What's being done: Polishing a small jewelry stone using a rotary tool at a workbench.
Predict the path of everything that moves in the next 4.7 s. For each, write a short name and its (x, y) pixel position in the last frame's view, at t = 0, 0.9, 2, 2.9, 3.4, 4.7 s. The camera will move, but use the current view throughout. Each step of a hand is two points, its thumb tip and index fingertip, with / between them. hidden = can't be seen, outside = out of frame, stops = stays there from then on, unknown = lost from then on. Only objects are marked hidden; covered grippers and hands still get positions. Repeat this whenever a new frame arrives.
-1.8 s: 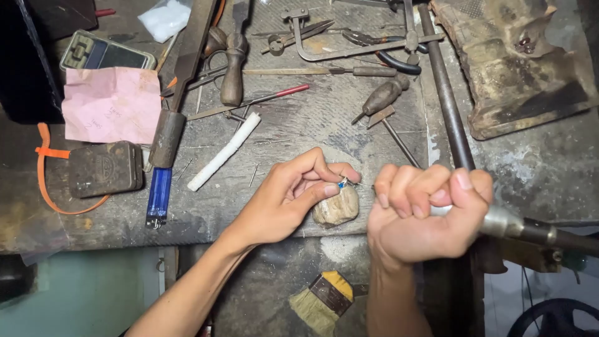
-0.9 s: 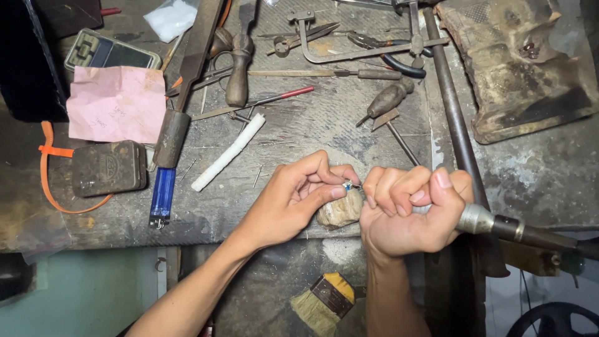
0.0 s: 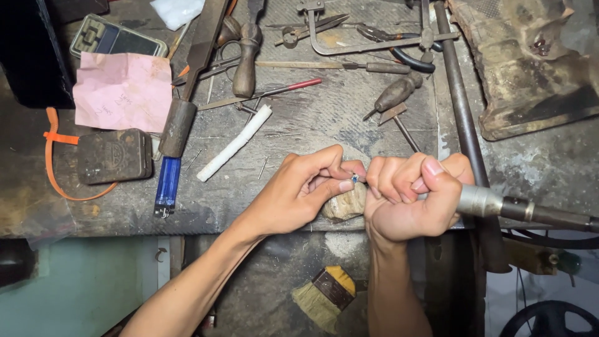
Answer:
silver ring with blue stone: (355, 179) (354, 180) (307, 193) (307, 193) (343, 182) (354, 179)
metal rotary tool handpiece: (464, 199) (497, 217) (503, 247) (482, 231) (485, 227) (463, 211)
white wax stick: (235, 144) (235, 144) (234, 145) (287, 180) (247, 160) (247, 160)
left hand: (352, 183)/(326, 184) (352, 184)/(338, 183) (239, 148)/(231, 139) (288, 196)/(286, 183) (342, 186)/(355, 168) (350, 181)/(334, 187)
right hand: (428, 165)/(426, 189) (469, 178)/(454, 204) (490, 208)/(468, 239) (468, 193)/(450, 223) (467, 188)/(449, 217) (436, 173)/(426, 197)

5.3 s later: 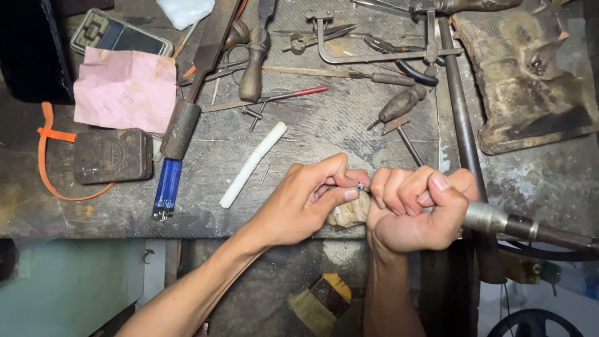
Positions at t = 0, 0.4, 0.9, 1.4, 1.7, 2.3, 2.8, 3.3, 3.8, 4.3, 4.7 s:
silver ring with blue stone: (360, 187) (360, 186) (361, 186) (361, 185) (361, 185) (360, 185) (356, 184) (349, 183) (307, 182) stops
metal rotary tool handpiece: (468, 214) (470, 209) (470, 211) (469, 209) (469, 210) (474, 215) (557, 306) outside (587, 324) (561, 298) (550, 294)
left hand: (356, 189)/(331, 191) (355, 190)/(330, 190) (355, 189)/(330, 190) (356, 190)/(329, 191) (356, 189)/(330, 190) (356, 187)/(336, 191) (350, 192)/(339, 198) (349, 197)/(342, 182) (279, 185)/(273, 166) (52, 31)/outside (36, 17)/outside
right hand: (436, 179)/(430, 203) (435, 175)/(433, 200) (434, 176)/(432, 201) (435, 174)/(433, 199) (435, 176)/(432, 201) (440, 180)/(433, 204) (580, 291)/(553, 310) outside outside outside (587, 313)/(572, 331)

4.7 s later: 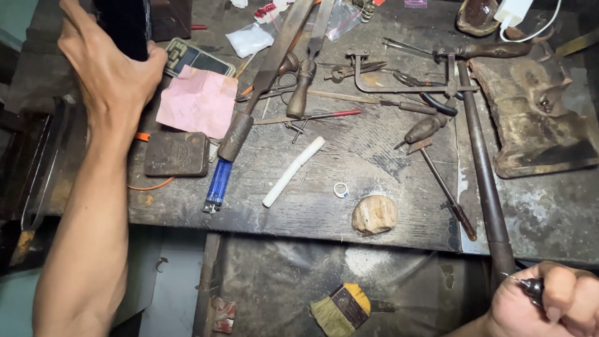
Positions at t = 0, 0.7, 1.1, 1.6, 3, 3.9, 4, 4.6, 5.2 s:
silver ring with blue stone: (341, 190) (341, 190) (341, 190) (341, 190) (341, 190) (341, 190) (341, 190) (369, 190) (384, 199)
metal rotary tool handpiece: (565, 302) (558, 295) (557, 296) hidden (560, 301) (538, 268) (546, 269) (538, 256) (503, 226)
white wax stick: (293, 170) (293, 170) (293, 170) (293, 170) (297, 164) (372, 220) (331, 183) (278, 156) (278, 156)
left hand: (144, 43)/outside (105, 101)/(127, 81) (84, 16)/(75, 2) (230, 146)/(218, 159) (300, 174)/(292, 160) (368, 228)/(371, 213) (334, 194)/(333, 181) (372, 197)/(388, 174) (386, 201)/(393, 194)
right hand: outside (563, 296)/(576, 321) (576, 293)/(570, 304) unknown

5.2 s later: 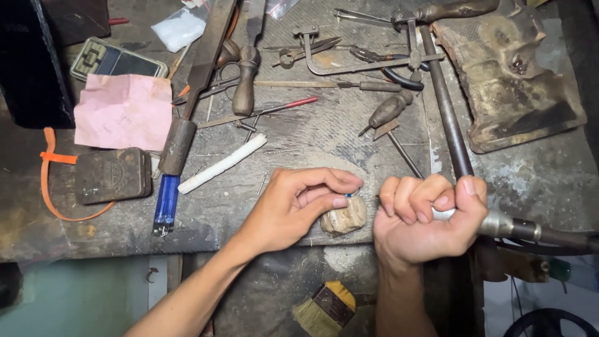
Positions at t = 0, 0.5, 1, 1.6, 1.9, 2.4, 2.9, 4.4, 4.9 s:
left hand: (346, 202)/(354, 194) (345, 199)/(349, 194) (344, 195)/(345, 196) (347, 195)/(339, 197) stops
right hand: (464, 185)/(440, 212) (454, 188)/(432, 212) (450, 187)/(432, 209) (448, 186)/(431, 209) (446, 187)/(430, 210) (441, 185)/(430, 210) stops

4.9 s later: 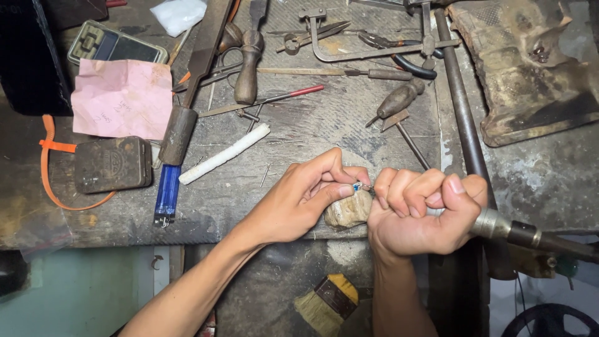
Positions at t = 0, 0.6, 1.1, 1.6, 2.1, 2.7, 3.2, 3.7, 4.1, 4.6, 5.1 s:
metal rotary tool handpiece: (473, 219) (473, 219) (473, 218) (471, 217) (472, 215) (507, 230) (479, 219) (470, 222) (469, 217) (466, 209) (465, 204)
right hand: (450, 181)/(439, 207) (443, 178)/(438, 206) (442, 177)/(436, 204) (439, 178)/(434, 202) (438, 175)/(433, 202) (491, 185)/(470, 214) (462, 178)/(444, 205) (446, 184)/(436, 206) (443, 177)/(431, 202) (430, 168)/(432, 196) (427, 168)/(430, 194)

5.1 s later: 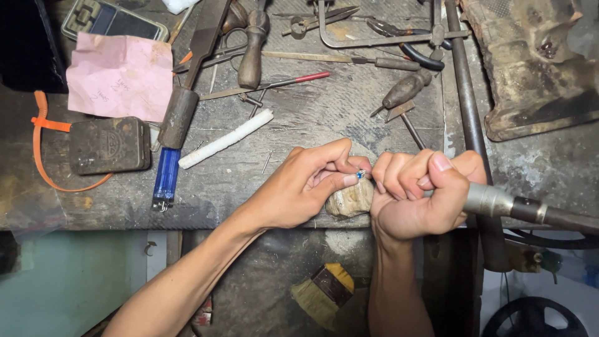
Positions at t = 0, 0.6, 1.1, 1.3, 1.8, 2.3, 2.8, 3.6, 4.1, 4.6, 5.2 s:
silver ring with blue stone: (360, 174) (361, 175) (358, 175) (335, 174) (319, 173) (319, 173) (319, 173) (333, 176) (363, 181) stops
metal rotary tool handpiece: (472, 198) (473, 196) (533, 246) (570, 268) (575, 274) (538, 254) (504, 249) (490, 225) (486, 214) (483, 218) (481, 222)
white wax stick: (226, 139) (226, 139) (226, 139) (226, 139) (226, 139) (242, 135) (346, 232) (238, 141) stops
left hand: (355, 176)/(335, 180) (356, 177)/(335, 180) (353, 178)/(350, 175) (341, 180)/(341, 169) (312, 210)/(315, 187) (250, 142)/(248, 133) (362, 229)/(363, 206) (335, 182)/(348, 163) (356, 185)/(358, 184) (358, 184)/(347, 188) (357, 183)/(340, 188)
right hand: (435, 161)/(436, 186) (435, 160)/(436, 186) (511, 203)/(492, 231) (559, 230)/(527, 258) (562, 236)/(532, 266) (526, 219)/(505, 251) (486, 210)/(471, 241) (472, 188)/(456, 216) (463, 175)/(452, 202) (462, 177)/(448, 202) (461, 182)/(448, 205)

